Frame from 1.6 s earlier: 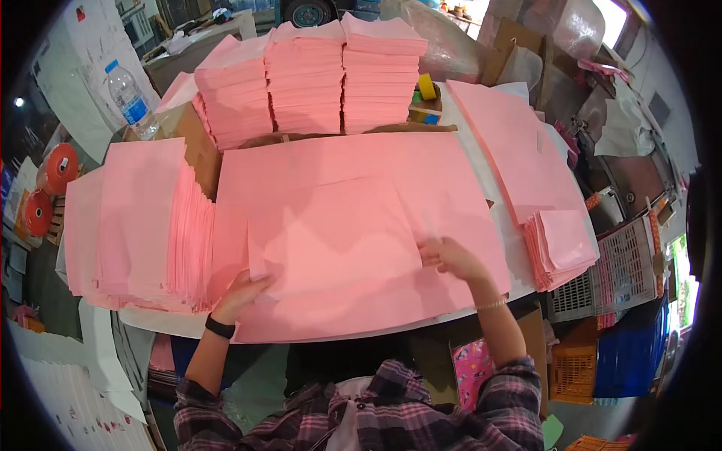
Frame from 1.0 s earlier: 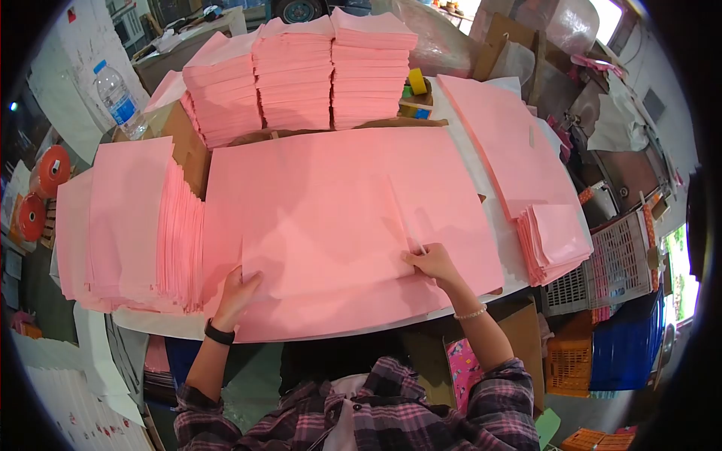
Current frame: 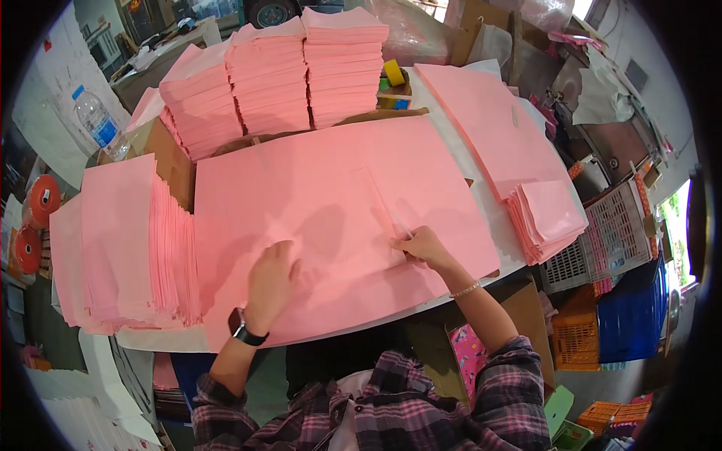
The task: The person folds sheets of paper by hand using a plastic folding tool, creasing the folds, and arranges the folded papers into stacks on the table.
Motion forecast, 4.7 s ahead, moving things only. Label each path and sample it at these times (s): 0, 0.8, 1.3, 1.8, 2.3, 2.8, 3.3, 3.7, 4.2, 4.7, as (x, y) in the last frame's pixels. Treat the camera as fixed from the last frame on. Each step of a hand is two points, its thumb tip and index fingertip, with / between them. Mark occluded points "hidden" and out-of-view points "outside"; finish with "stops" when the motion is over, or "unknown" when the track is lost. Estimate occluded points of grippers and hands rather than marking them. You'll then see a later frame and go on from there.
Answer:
pink paper sheet: (316, 233) (310, 236) (328, 237) (335, 237) (336, 238) (325, 231) (317, 260) (324, 294) (305, 257) (303, 256)
white plastic folding tool: (408, 232) (406, 235) hidden hidden hidden (393, 275) (368, 296) (387, 260) (393, 230) (380, 225)
left hand: (297, 262)/(286, 241) (343, 258)/(334, 234) (353, 273)/(336, 237) (352, 251)/(335, 235) (354, 242)/(338, 227) (360, 278)/(336, 237) (347, 306)/(340, 270) (299, 339)/(314, 320) (275, 291)/(285, 292) (270, 292)/(265, 291)
right hand: (391, 241)/(405, 251) (390, 240)/(400, 250) (406, 267)/(407, 262) (435, 273)/(435, 272) (263, 384)/(252, 377) (402, 278)/(394, 267) (387, 294)/(384, 285) (378, 277)/(367, 276) (380, 245)/(378, 241) (367, 243)/(374, 244)

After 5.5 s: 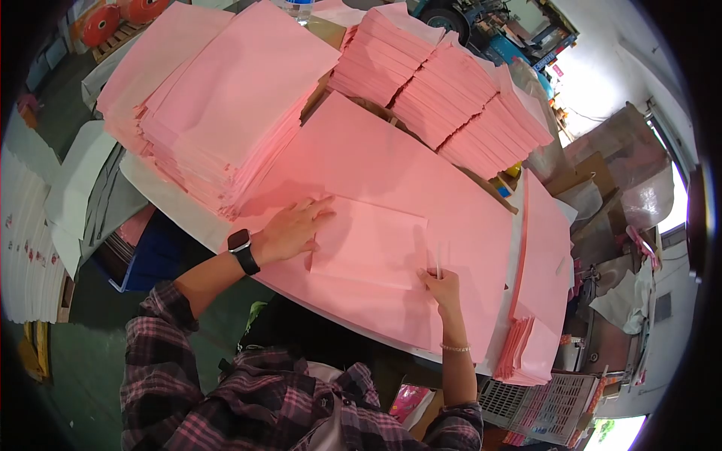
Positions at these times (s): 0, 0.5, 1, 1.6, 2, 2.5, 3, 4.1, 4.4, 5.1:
pink paper sheet: (370, 242) (370, 244) (370, 243) (370, 243) (370, 244) (371, 245) (370, 247) (255, 78) (252, 83) (233, 80)
white plastic folding tool: (438, 265) (407, 260) (348, 278) (348, 274) (356, 270) (330, 288) (463, 301) (582, 386) (614, 421) (549, 418)
right hand: (420, 271)/(422, 276) (409, 259)/(413, 255) (344, 275)/(360, 256) (340, 276)/(358, 251) (345, 273)/(357, 253) (328, 301)/(324, 296) (455, 303)/(460, 298) unknown

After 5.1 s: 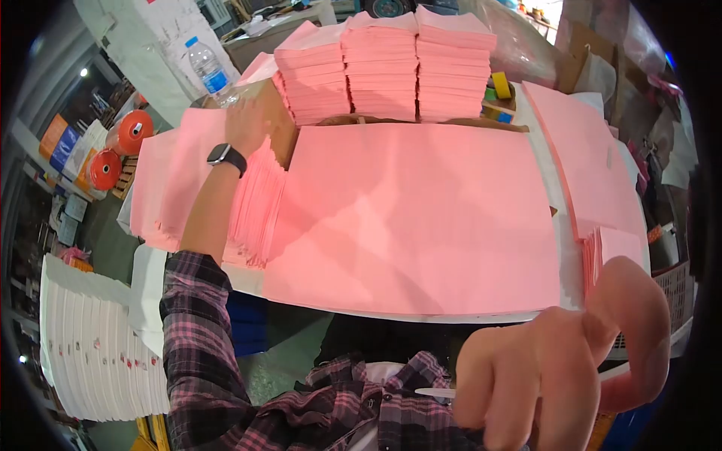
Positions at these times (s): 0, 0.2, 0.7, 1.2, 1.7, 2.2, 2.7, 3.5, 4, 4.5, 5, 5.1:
pink paper sheet: (412, 220) (412, 220) (412, 220) (421, 227) (414, 215) (413, 216) (415, 218) (416, 215) (393, 218) (386, 218) stops
white plastic folding tool: (451, 393) (461, 376) (551, 317) (550, 302) (557, 306) (550, 301) (527, 337) (434, 282) (350, 298) hidden hidden hidden
left hand: (266, 120)/(262, 100) (260, 121)/(255, 113) (273, 121)/(265, 96) (504, 319)/(521, 290) (516, 314)/(523, 283) (520, 300)/(524, 276) (519, 306)/(528, 276) (313, 243)/(310, 218) (297, 241)/(291, 215) (289, 236)/(290, 215) stops

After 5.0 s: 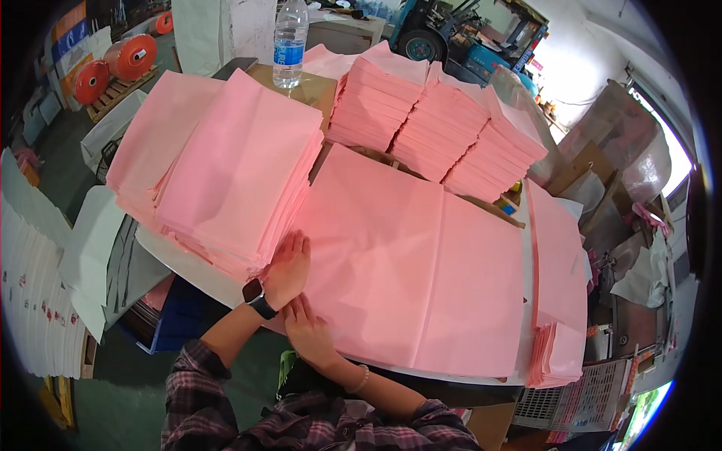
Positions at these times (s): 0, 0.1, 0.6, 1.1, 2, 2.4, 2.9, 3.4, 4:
pink paper sheet: (363, 259) (364, 260) (361, 260) (371, 252) (372, 262) (378, 267) (386, 293) (412, 278) (407, 281)
white plastic folding tool: hidden hidden hidden hidden (451, 390) (423, 369) (435, 391) (509, 266) (474, 326)
left hand: (284, 254)/(294, 235) (283, 255)/(294, 235) (307, 261)/(306, 235) (327, 267)/(321, 234) (328, 266)/(323, 235) (329, 266)/(322, 235) (336, 318)/(355, 288) (323, 273)/(336, 273) (339, 287)/(338, 273)
right hand: (291, 314)/(291, 305) (291, 315)/(292, 304) (292, 323)/(292, 311) (416, 258)/(412, 256) (420, 402)/(418, 396) (415, 368)/(420, 348) (440, 392)/(429, 385) (501, 258)/(492, 264) (457, 328)/(455, 332)

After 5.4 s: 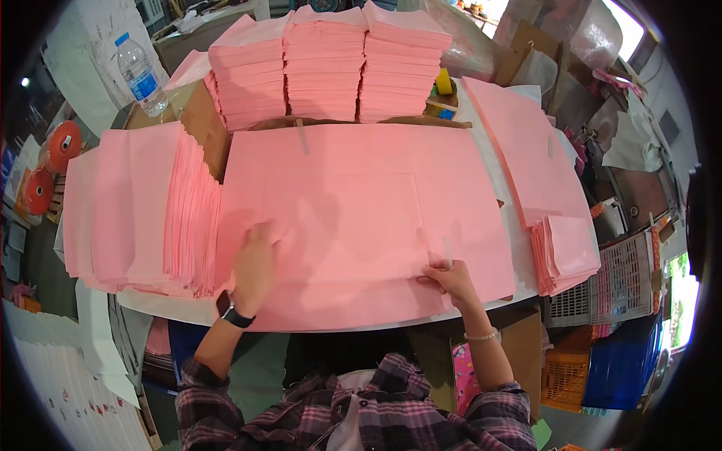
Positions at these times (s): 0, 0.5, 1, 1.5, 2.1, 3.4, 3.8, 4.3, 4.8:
white plastic folding tool: (448, 254) (440, 266) (448, 282) (426, 284) (399, 287) (419, 229) (415, 222) (416, 221) (326, 289)
left hand: (283, 244)/(274, 223) (335, 258)/(332, 252) (339, 253)/(330, 253) (360, 250)/(335, 256) (372, 284)/(343, 241) (294, 258)/(309, 262) (286, 264)/(272, 253) (288, 266)/(279, 243) (286, 272)/(287, 242)
right hand: (425, 267)/(426, 272) (438, 268)/(438, 266) (445, 282)/(444, 283) (268, 364)/(263, 357) (423, 286)/(424, 277) (396, 241)/(400, 232) (393, 239)/(401, 233) (397, 236)/(404, 230) (326, 288)/(327, 284)

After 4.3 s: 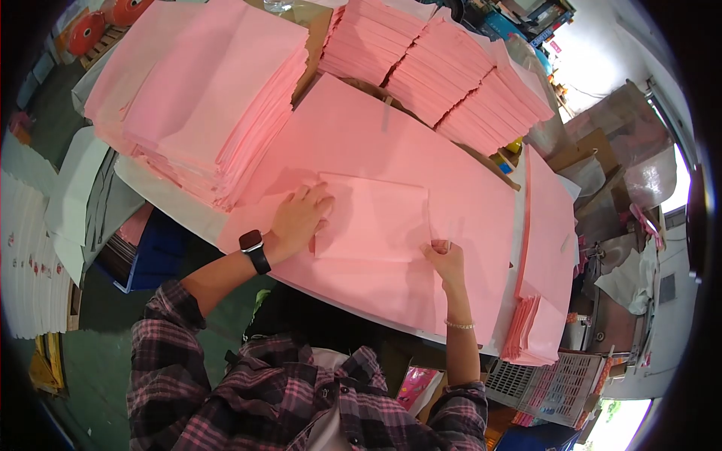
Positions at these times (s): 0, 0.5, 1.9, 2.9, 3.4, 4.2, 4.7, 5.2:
pink paper sheet: (372, 219) (378, 220) (228, 72) stops
white plastic folding tool: (449, 242) (350, 261) (388, 283) (392, 122) (391, 121) (408, 167) (450, 280) (396, 97)
left hand: (323, 222)/(327, 196) (318, 227)/(335, 199) (185, 39)/(191, 18) (189, 39)/(204, 12) (222, 61)/(240, 38) (339, 240)/(332, 191) (332, 242)/(331, 193) (336, 232)/(322, 183)
right hand: (427, 246)/(433, 244) (351, 260)/(353, 257) (365, 288)/(366, 278) (387, 128)/(401, 129) (386, 125)/(395, 129) (406, 174)/(413, 163) (446, 281)/(454, 273) (396, 101)/(401, 94)

